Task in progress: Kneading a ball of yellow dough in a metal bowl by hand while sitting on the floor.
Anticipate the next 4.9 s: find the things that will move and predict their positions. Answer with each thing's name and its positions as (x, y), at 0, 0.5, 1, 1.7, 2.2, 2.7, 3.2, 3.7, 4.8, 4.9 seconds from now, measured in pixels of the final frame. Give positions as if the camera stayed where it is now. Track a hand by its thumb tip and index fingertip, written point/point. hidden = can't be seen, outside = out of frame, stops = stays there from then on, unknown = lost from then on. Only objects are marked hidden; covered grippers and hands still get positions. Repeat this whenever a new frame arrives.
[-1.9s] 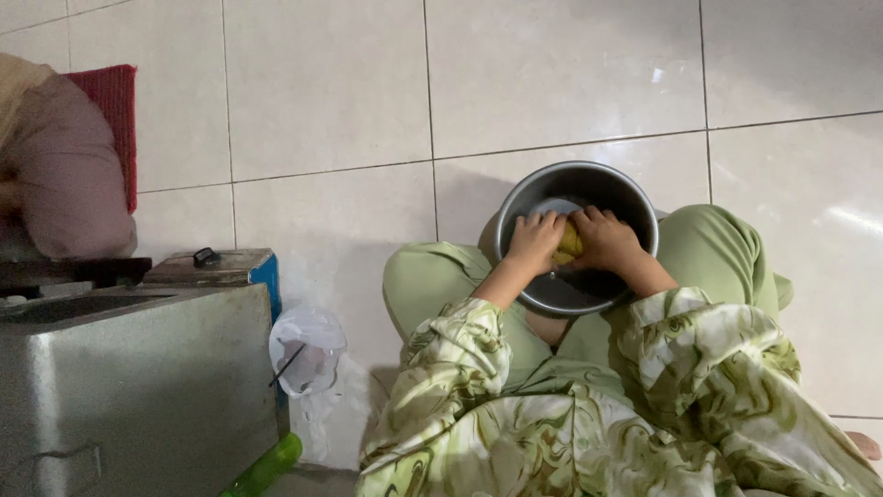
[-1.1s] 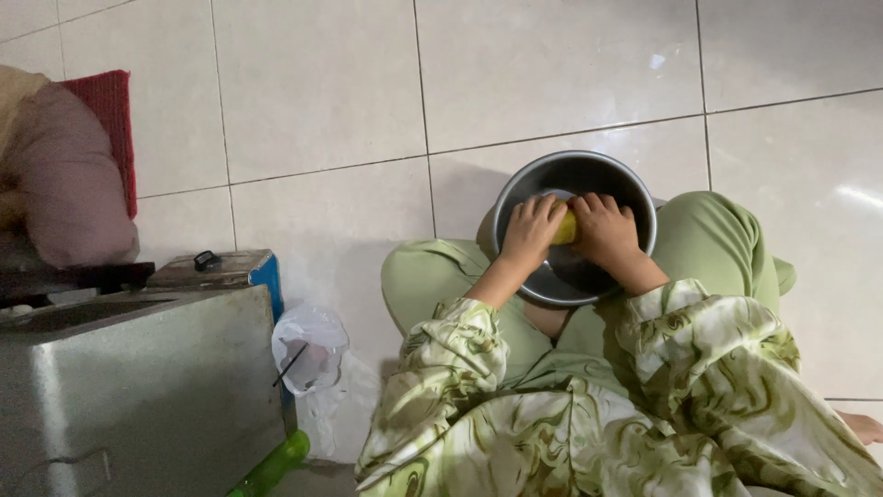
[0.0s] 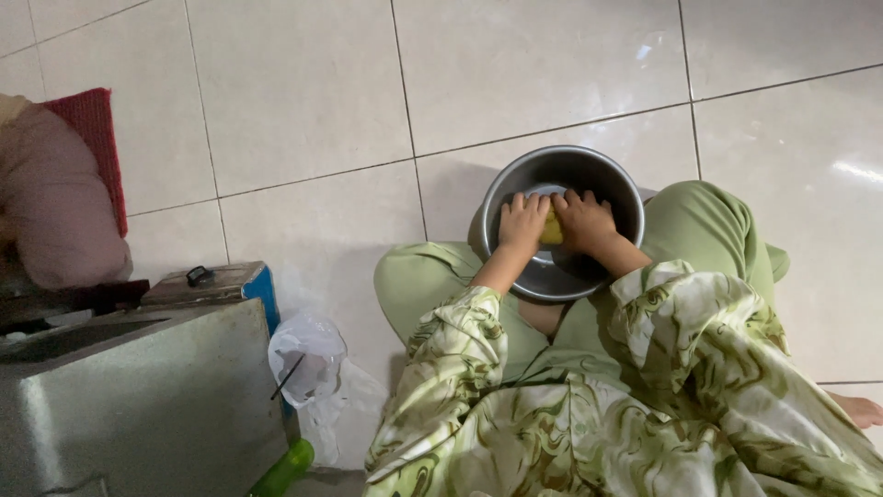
yellow dough ball: (552, 226) (552, 245) (558, 229) (551, 234) (549, 241) (550, 228) (550, 232) (550, 238) (550, 229) (550, 226)
left hand: (540, 230)/(544, 200) (531, 263)/(540, 225) (532, 238)/(545, 213) (532, 235)/(540, 213) (533, 255)/(538, 218) (539, 254)/(540, 213) (529, 239)/(537, 211) (524, 246)/(539, 217) (531, 228)/(533, 209) (531, 229)/(534, 206)
right hand: (567, 237)/(565, 202) (564, 270)/(561, 224) (568, 251)/(569, 210) (566, 255)/(567, 215) (563, 259)/(553, 217) (565, 251)/(568, 209) (557, 253)/(557, 207) (561, 261)/(559, 217) (565, 236)/(559, 204) (564, 241)/(561, 207)

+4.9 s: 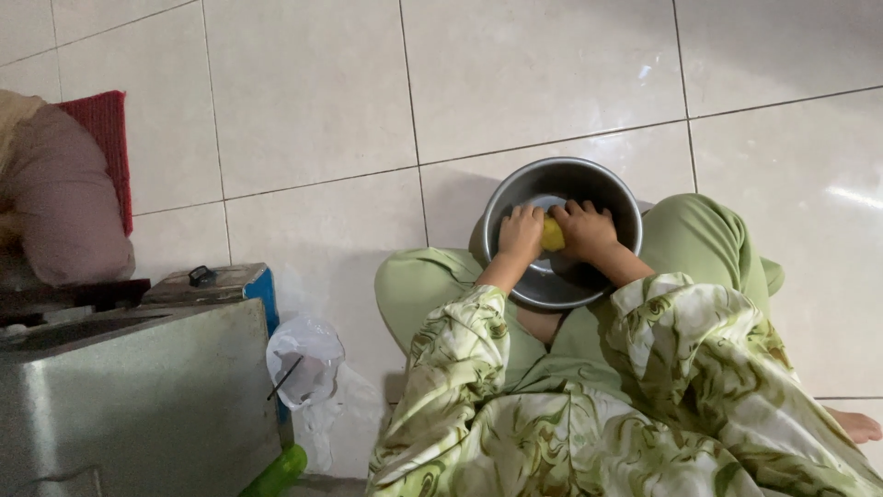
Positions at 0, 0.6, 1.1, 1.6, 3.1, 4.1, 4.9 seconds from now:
left hand: (534, 235)/(537, 213) (532, 245)/(539, 222) (536, 254)/(541, 214) (535, 252)/(539, 214) (560, 252)/(580, 225) (542, 261)/(549, 220) (542, 266)/(552, 217)
right hand: (566, 248)/(563, 215) (559, 266)/(557, 223) (570, 260)/(558, 214) (560, 255)/(550, 210) (595, 177)/(594, 176) (591, 181)/(595, 172) (545, 268)/(534, 209)

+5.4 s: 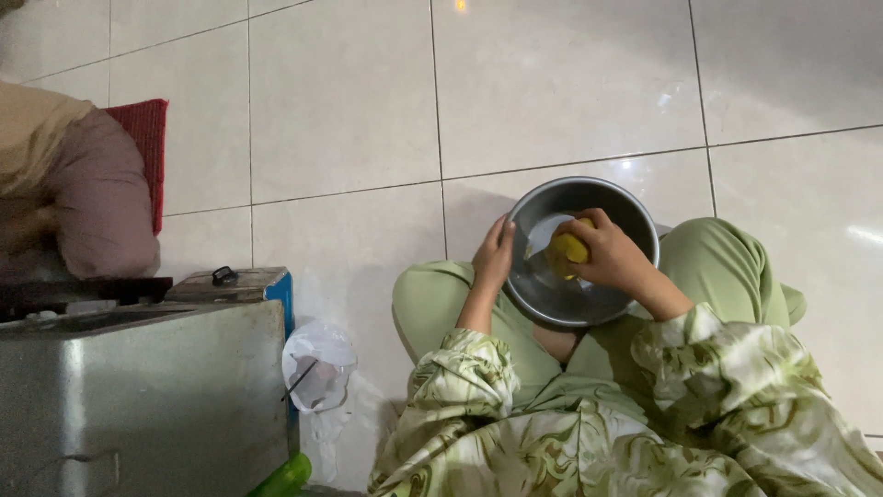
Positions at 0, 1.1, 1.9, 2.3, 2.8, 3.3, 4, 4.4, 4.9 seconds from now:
yellow dough ball: (570, 250) (536, 251) (540, 247) (545, 233) (555, 245) (558, 250) stops
left hand: (513, 222)/(510, 214) (514, 225)/(511, 216) (511, 223)/(509, 214) (511, 224)/(508, 215) (515, 222)/(509, 214) (514, 222)/(510, 213) (510, 223)/(506, 215) (518, 220)/(513, 212) (504, 242)/(499, 217)
right hand: (569, 268)/(559, 228) (535, 272)/(533, 241) (544, 277)/(545, 232) (552, 258)/(551, 214) (558, 274)/(540, 223) (568, 286)/(547, 242) (563, 275)/(539, 234) (566, 280)/(555, 234) (570, 257)/(563, 230)

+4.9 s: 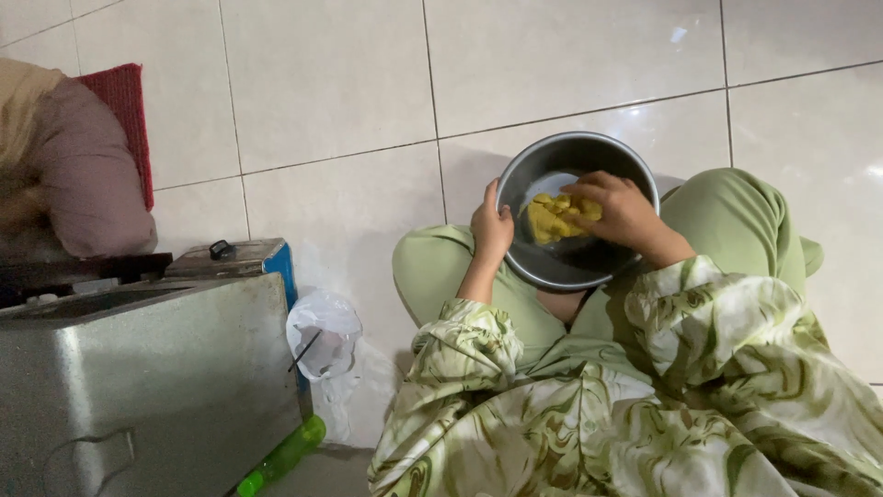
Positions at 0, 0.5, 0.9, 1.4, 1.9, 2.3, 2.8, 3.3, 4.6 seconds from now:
yellow dough ball: (559, 217) (563, 209) (598, 205) (591, 202) (587, 213) (594, 209) (586, 214) (566, 223) (566, 235)
left hand: (507, 206)/(500, 179) (604, 227)/(605, 176) (614, 227)/(624, 180) (599, 223)/(597, 186) (600, 230)/(593, 201) (607, 223)/(593, 191) (574, 244)/(573, 187) (564, 248)/(556, 197) (540, 247)/(560, 212)
right hand: (576, 220)/(569, 191) (626, 172)/(634, 150) (624, 172)/(627, 151) (619, 174)/(625, 154) (616, 173)/(622, 153) (620, 174)/(627, 154) (608, 216)/(596, 171) (577, 247)/(566, 187) (584, 245)/(582, 214)

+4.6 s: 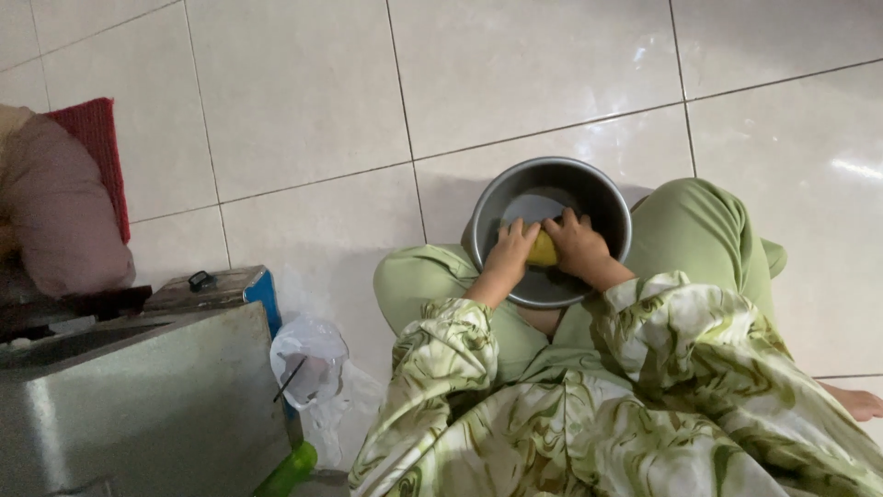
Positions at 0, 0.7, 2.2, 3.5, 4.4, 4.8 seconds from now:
yellow dough ball: (542, 248) (541, 240) (537, 220) (533, 222) (541, 217) (543, 238)
left hand: (517, 261)/(535, 226) (514, 259)/(529, 219) (524, 250)/(521, 254) (531, 234)/(526, 199) (521, 236)/(525, 197) (523, 261)/(528, 213)
right hand: (562, 257)/(557, 226) (561, 256)/(552, 219) (557, 246)/(539, 198) (553, 232)/(542, 194) (559, 238)/(554, 198) (562, 265)/(539, 212)

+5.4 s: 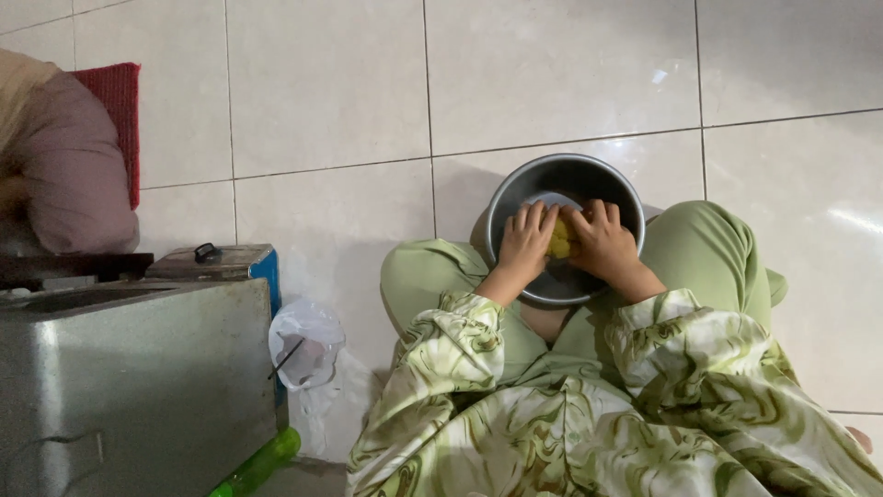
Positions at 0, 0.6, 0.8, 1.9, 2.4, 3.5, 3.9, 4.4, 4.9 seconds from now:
left hand: (543, 253)/(554, 206) (537, 244)/(550, 202) (539, 264)/(547, 222) (538, 259)/(546, 221) (532, 259)/(535, 217) (536, 250)/(551, 206) (539, 257)/(548, 221) (540, 263)/(548, 216) (539, 258)/(546, 212)
right hand: (573, 260)/(572, 210) (570, 255)/(565, 200) (564, 267)/(563, 221) (561, 266)/(566, 222) (559, 259)/(555, 211) (567, 257)/(565, 205) (561, 263)/(563, 226) (561, 268)/(563, 216) (561, 264)/(563, 214)

